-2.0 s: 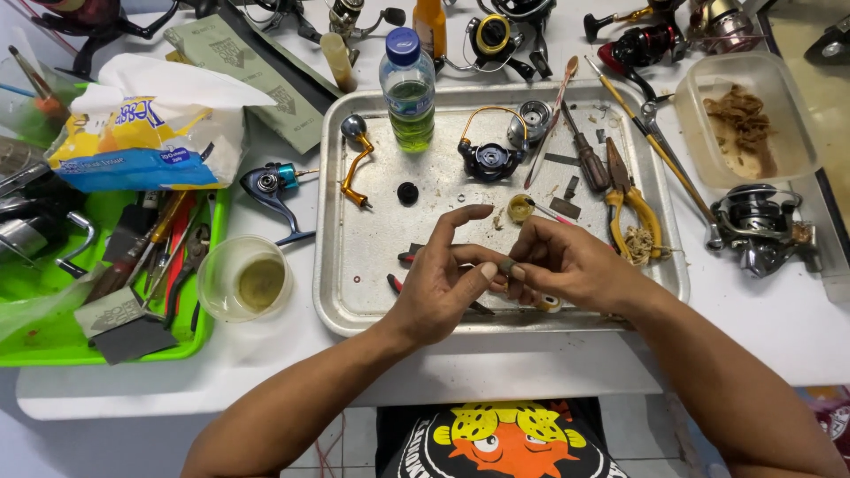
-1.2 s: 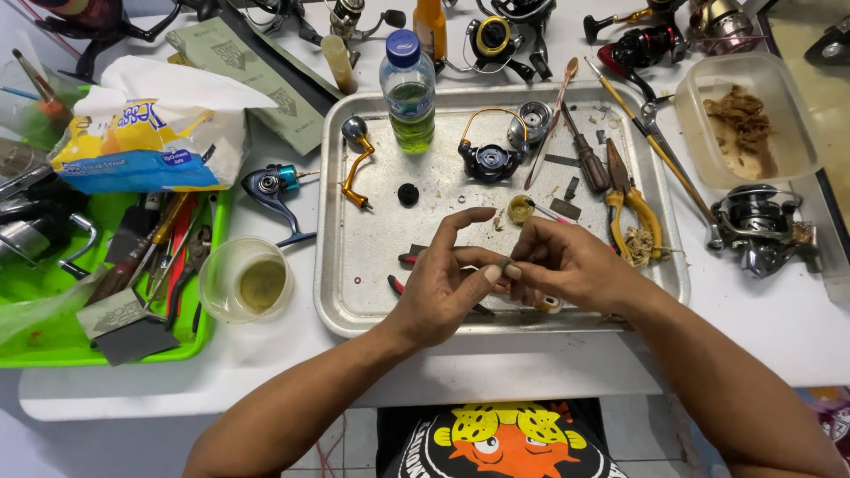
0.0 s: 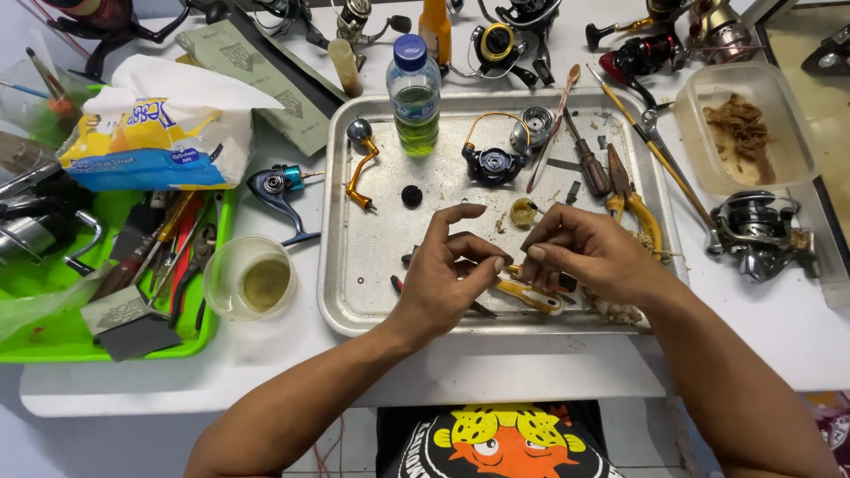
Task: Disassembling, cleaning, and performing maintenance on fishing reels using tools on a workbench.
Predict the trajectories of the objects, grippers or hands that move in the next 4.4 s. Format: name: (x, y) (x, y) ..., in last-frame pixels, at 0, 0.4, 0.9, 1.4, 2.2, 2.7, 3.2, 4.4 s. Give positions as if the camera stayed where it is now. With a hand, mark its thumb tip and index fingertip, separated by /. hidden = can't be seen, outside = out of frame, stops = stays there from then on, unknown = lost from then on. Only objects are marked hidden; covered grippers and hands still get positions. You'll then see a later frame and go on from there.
small strip of sandpaper: (533, 248) (513, 262) (515, 256) (508, 254) (507, 266) (510, 267) (511, 264) (512, 260)
right hand: (533, 254)/(524, 248) (516, 265)/(515, 253) (524, 256)/(516, 246) (511, 265)/(507, 253) (510, 270)/(516, 270) (514, 278)/(516, 276) (513, 274)/(517, 278) (520, 269)/(526, 270)

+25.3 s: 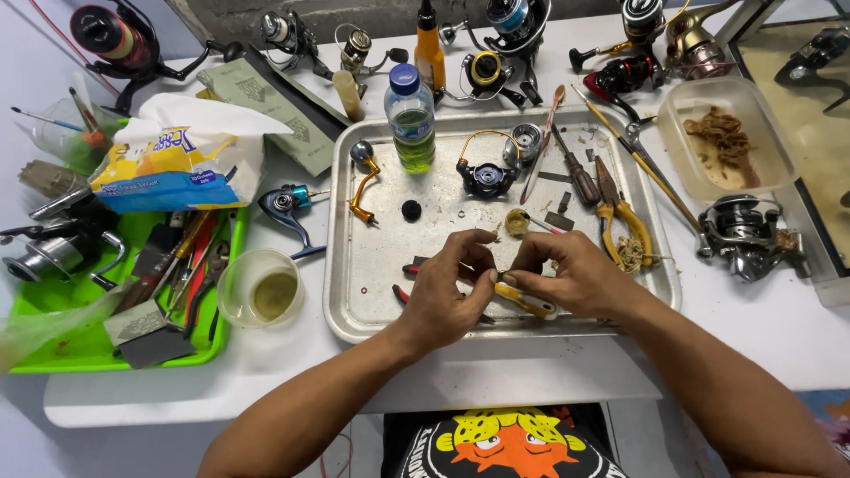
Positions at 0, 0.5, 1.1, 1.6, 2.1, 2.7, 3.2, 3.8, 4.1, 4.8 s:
small strip of sandpaper: (502, 276) (505, 272) (503, 269) (501, 270) (494, 261) (528, 236) (531, 244) (531, 244) (531, 244) hidden
tiny metal reel part: hidden hidden hidden hidden hidden (489, 253) (490, 258) (494, 260) (502, 268) hidden
crumpled stained tissue: hidden hidden hidden hidden hidden (598, 297) (598, 297) (583, 285) (605, 246) (508, 248)
left hand: (495, 274)/(494, 239) (495, 272)/(495, 241) (494, 270)/(492, 239) (494, 269)/(489, 238) (493, 275)/(483, 232) (483, 257)/(474, 227) (487, 261)/(491, 255) (491, 263)/(487, 248) (497, 271)/(491, 249) (484, 267)/(477, 227)
right hand: (508, 279)/(516, 279) (510, 274)/(513, 279) (509, 271)/(502, 272) (506, 272)/(500, 274) (505, 270)/(500, 267) (542, 237)/(537, 233) (591, 235)/(584, 214) (597, 306)/(610, 295) (620, 265)/(628, 251) (517, 257)/(513, 251)

